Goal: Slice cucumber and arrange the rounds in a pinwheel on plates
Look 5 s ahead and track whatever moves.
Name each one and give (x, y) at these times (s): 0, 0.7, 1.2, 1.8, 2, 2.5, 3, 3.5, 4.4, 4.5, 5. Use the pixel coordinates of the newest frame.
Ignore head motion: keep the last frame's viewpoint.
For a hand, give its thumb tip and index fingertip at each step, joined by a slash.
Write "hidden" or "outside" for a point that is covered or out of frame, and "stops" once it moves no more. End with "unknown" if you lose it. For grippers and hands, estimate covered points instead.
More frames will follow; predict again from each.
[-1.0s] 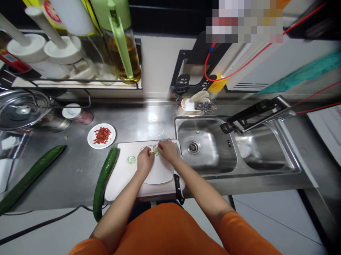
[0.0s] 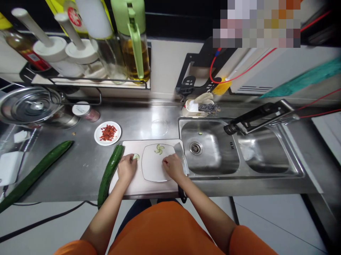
thin cucumber slice: hidden (136, 157) (154, 159) (166, 163) (167, 163) (171, 159) stops
left hand: (135, 158)/(134, 155) (135, 157)/(134, 158) (154, 160)/(152, 159) (163, 160)/(164, 163) (165, 163)/(165, 160) (166, 162)/(168, 161) (169, 163)/(170, 162) (168, 162)/(168, 163) (169, 170)/(172, 164) stops
right hand: (164, 161)/(163, 163) (163, 163)/(162, 165) (157, 159)/(156, 157) (167, 163)/(167, 164) (170, 163)/(169, 163) (174, 157)/(172, 158) (174, 156)/(174, 157) (174, 156)/(173, 157) (177, 168)/(173, 160) stops

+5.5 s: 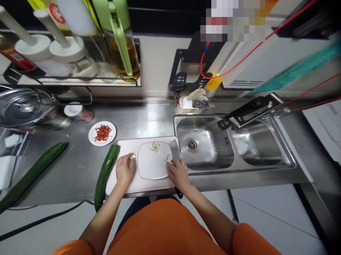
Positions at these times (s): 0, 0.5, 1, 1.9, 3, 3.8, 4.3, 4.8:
thin cucumber slice: (132, 157) (131, 156) (143, 159) (168, 162) (168, 157) stops
left hand: (132, 160)/(133, 155) (130, 158)/(129, 154) (142, 160)/(140, 159) (165, 160)/(165, 157) (165, 155)/(166, 155) (164, 155)/(166, 156) (130, 157)/(129, 155) (129, 157)/(130, 153)
right hand: (169, 167)/(166, 163) (164, 170)/(161, 167) (158, 164)/(156, 161) (171, 162)/(171, 162) (171, 159)/(170, 160) (171, 160)/(170, 161) (169, 168)/(168, 170) (165, 169)/(164, 171)

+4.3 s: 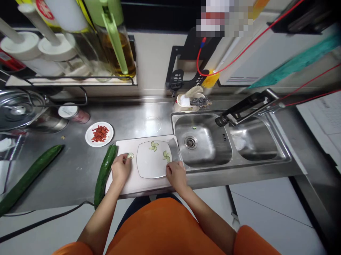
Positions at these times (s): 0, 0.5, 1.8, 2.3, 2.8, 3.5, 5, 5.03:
thin cucumber slice: (131, 155) (130, 155) (144, 163) (153, 166) (156, 170) stops
left hand: (129, 157)/(128, 155) (128, 157)/(128, 153) (143, 163)/(141, 162) (152, 162)/(151, 164) (152, 165)/(154, 165) (153, 171)/(156, 168) (127, 160)/(128, 154) (127, 160)/(127, 154)
right hand: (168, 167)/(167, 168) (164, 168)/(163, 169) (155, 164)/(153, 161) (156, 165)/(155, 167) (161, 168)/(159, 170) (161, 177)/(157, 174) (164, 177)/(161, 173) (163, 176)/(160, 173)

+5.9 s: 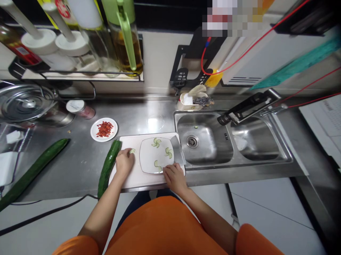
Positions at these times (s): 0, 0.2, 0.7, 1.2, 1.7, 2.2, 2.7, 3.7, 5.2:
thin cucumber slice: (133, 151) (134, 151) (133, 152) (145, 156) (152, 158) (157, 163) (157, 165) stops
left hand: (131, 154)/(131, 149) (131, 153)/(132, 149) (132, 153)/(133, 151) (143, 156)/(143, 155) (151, 154)/(153, 159) (155, 163)/(154, 160) (155, 168)/(156, 168) (155, 168)/(156, 169) (133, 155)/(131, 150)
right hand: (165, 172)/(163, 169) (165, 172)/(163, 170) (164, 170)/(161, 168) (154, 156)/(152, 153) (154, 157)/(155, 158) (160, 160)/(159, 162) (161, 162)/(160, 165) (159, 162)/(160, 164) (165, 163)/(164, 164)

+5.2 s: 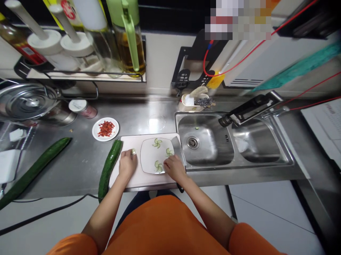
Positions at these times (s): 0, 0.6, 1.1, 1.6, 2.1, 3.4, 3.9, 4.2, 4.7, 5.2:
thin cucumber slice: (133, 151) (133, 151) (147, 155) stops
thin cucumber slice: hidden hidden (133, 150) (133, 150) (133, 150) (133, 150) (132, 150) (132, 150) (143, 153) (146, 155)
left hand: (134, 155)/(132, 150) (132, 152)/(131, 152) (148, 155)/(145, 155) (143, 157)/(145, 156) (145, 160)/(146, 157) (146, 164)/(147, 156) (133, 152)/(132, 147) (132, 153)/(132, 149) (142, 154)/(141, 154) (146, 152)/(145, 156)
right hand: (166, 163)/(165, 165) (165, 164)/(164, 165) (149, 154)/(148, 153) (149, 153)/(148, 153) (149, 154)/(148, 155) (151, 160)/(148, 156) (153, 162)/(151, 159) (153, 162)/(152, 160) (150, 155)/(148, 152) (150, 154)/(148, 156)

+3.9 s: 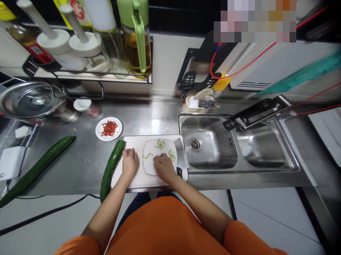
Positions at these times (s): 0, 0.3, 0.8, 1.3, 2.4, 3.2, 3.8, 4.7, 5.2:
thin cucumber slice: (135, 151) (135, 151) (146, 154) stops
left hand: (135, 153)/(134, 148) (135, 153)/(135, 150) (145, 156)/(143, 155) (148, 153)/(147, 157) (145, 157)/(146, 156) (145, 154)/(146, 156) (145, 153)/(146, 153) (115, 136)/(114, 135) unknown
right hand: (155, 163)/(154, 161) (156, 164)/(154, 162) (153, 157)/(150, 153) (153, 156)/(151, 157) (152, 158)/(150, 160) (153, 156)/(151, 158) (153, 156)/(151, 158) (181, 140)/(177, 146) (182, 149)/(180, 155)

